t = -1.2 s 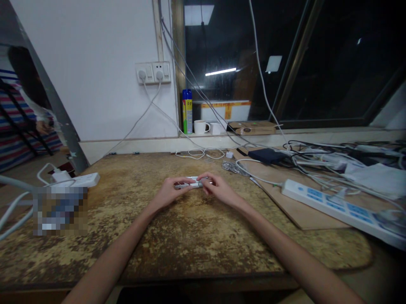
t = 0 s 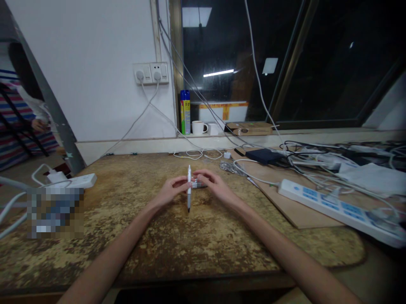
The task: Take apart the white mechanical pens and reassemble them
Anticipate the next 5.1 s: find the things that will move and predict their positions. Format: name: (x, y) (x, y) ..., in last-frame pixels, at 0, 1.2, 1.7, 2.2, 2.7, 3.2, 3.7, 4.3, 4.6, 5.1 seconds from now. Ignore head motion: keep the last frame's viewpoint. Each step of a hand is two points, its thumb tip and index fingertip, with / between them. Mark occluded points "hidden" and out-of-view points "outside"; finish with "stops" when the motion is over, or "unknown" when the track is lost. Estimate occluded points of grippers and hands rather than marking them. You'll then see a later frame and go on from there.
white pen with gray grip: (189, 187) (216, 179) (218, 176) (217, 177) (217, 178) (218, 176) (194, 182) (193, 181) (194, 182) (193, 196)
left hand: (193, 185)/(196, 182) (184, 176)/(190, 180) (181, 177)/(186, 181) (183, 179)/(187, 183) (183, 180)/(187, 184) (184, 180)/(188, 185) (190, 182)/(191, 175) (182, 177)/(181, 180) (183, 178)/(183, 181) (186, 199)/(187, 196)
right hand: (198, 177)/(193, 176) (224, 159)/(221, 168) (226, 159)/(223, 164) (226, 160)/(222, 164) (227, 160)/(223, 163) (228, 158)/(222, 164) (199, 182)/(197, 179) (206, 179)/(205, 183) (207, 178)/(205, 182) (205, 198)/(204, 199)

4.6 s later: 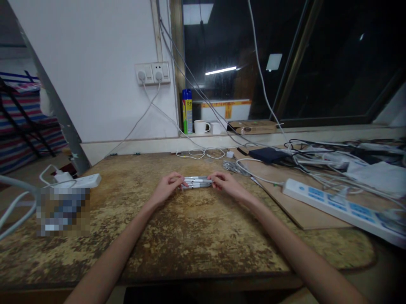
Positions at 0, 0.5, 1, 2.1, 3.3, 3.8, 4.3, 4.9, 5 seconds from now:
white pen with gray grip: (197, 182) (195, 195) (196, 207) stops
left hand: (185, 178)/(185, 180) (188, 198)/(190, 196) (185, 212)/(188, 207) (182, 189)/(185, 187) (192, 187)/(196, 185) (192, 186)/(195, 188) stops
right hand: (209, 177)/(208, 181) (207, 197)/(207, 198) (207, 211)/(206, 209) (211, 187)/(209, 186) (207, 188)/(202, 189) (206, 188)/(202, 188) (201, 189)/(201, 186) stops

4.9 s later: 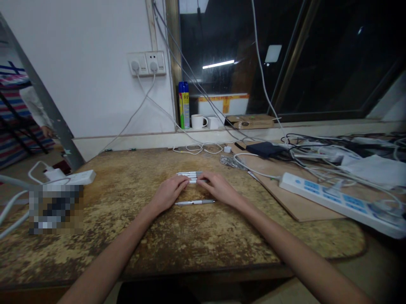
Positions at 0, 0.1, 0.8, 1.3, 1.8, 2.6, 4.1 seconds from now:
white pen with gray grip: (193, 181) (193, 181) (193, 181) (193, 177) (191, 175) (183, 172) (188, 174)
left hand: (189, 183)/(192, 185) (189, 183)/(191, 186) (188, 181)/(187, 190) (188, 181)/(191, 181) (182, 179)/(193, 174) (178, 175)/(183, 171) (184, 178)/(189, 172)
right hand: (198, 182)/(197, 183) (197, 184)/(197, 183) (198, 182)/(196, 182) (204, 177)/(200, 175) (209, 170)/(205, 171) (210, 167)/(209, 166) (207, 170)/(206, 177)

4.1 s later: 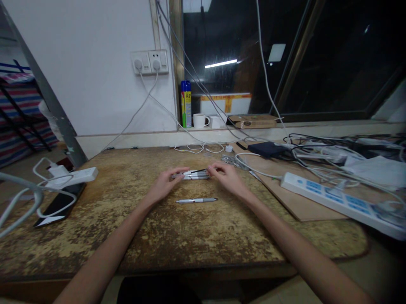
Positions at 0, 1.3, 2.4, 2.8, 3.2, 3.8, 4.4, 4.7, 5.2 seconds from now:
white pen with gray grip: (189, 172) (193, 174) (190, 179) (190, 179) (190, 178) (191, 181) (191, 184) (201, 170) (210, 170)
left hand: (185, 175)/(190, 170) (187, 176)/(191, 174) (191, 181)/(194, 178) (191, 181)/(194, 179) (191, 181)/(194, 179) (192, 184)/(193, 181) (194, 178)/(196, 182) (185, 173)/(190, 173) (183, 175)/(187, 179)
right hand: (208, 168)/(207, 175) (205, 171)/(203, 169) (201, 174)/(196, 174) (200, 177)/(197, 175) (199, 178)/(196, 177) (198, 177)/(196, 181) (191, 169)/(187, 171) (203, 153)/(200, 156) (217, 149)/(219, 158)

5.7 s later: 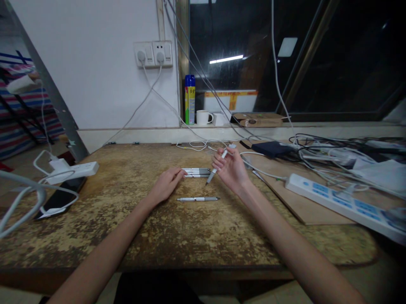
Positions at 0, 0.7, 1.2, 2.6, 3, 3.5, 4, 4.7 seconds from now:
white pen with gray grip: (216, 167) (218, 166) (217, 167) (195, 184) (197, 192) stops
left hand: (184, 172)/(188, 177) (185, 173)/(188, 179) (185, 174)/(188, 180) (186, 185)/(187, 183) (184, 195)/(186, 193) (181, 181)/(183, 182) (175, 177)/(177, 179) (175, 177)/(177, 180)
right hand: (226, 146)/(224, 153) (226, 146)/(224, 153) (227, 146)/(224, 153) (205, 189)/(204, 188) (205, 197)/(203, 195) (205, 189)/(203, 189) (214, 173)/(215, 179) (214, 174)/(215, 180)

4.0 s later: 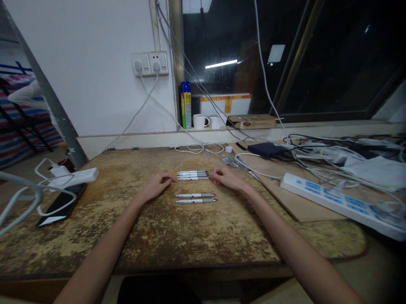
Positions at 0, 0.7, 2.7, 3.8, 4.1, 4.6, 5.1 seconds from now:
right hand: (211, 175)/(213, 181) (211, 177)/(213, 182) (212, 177)/(213, 183) (204, 180)/(202, 178) (203, 180)/(203, 180) (202, 178)/(202, 178) (200, 175)/(198, 175)

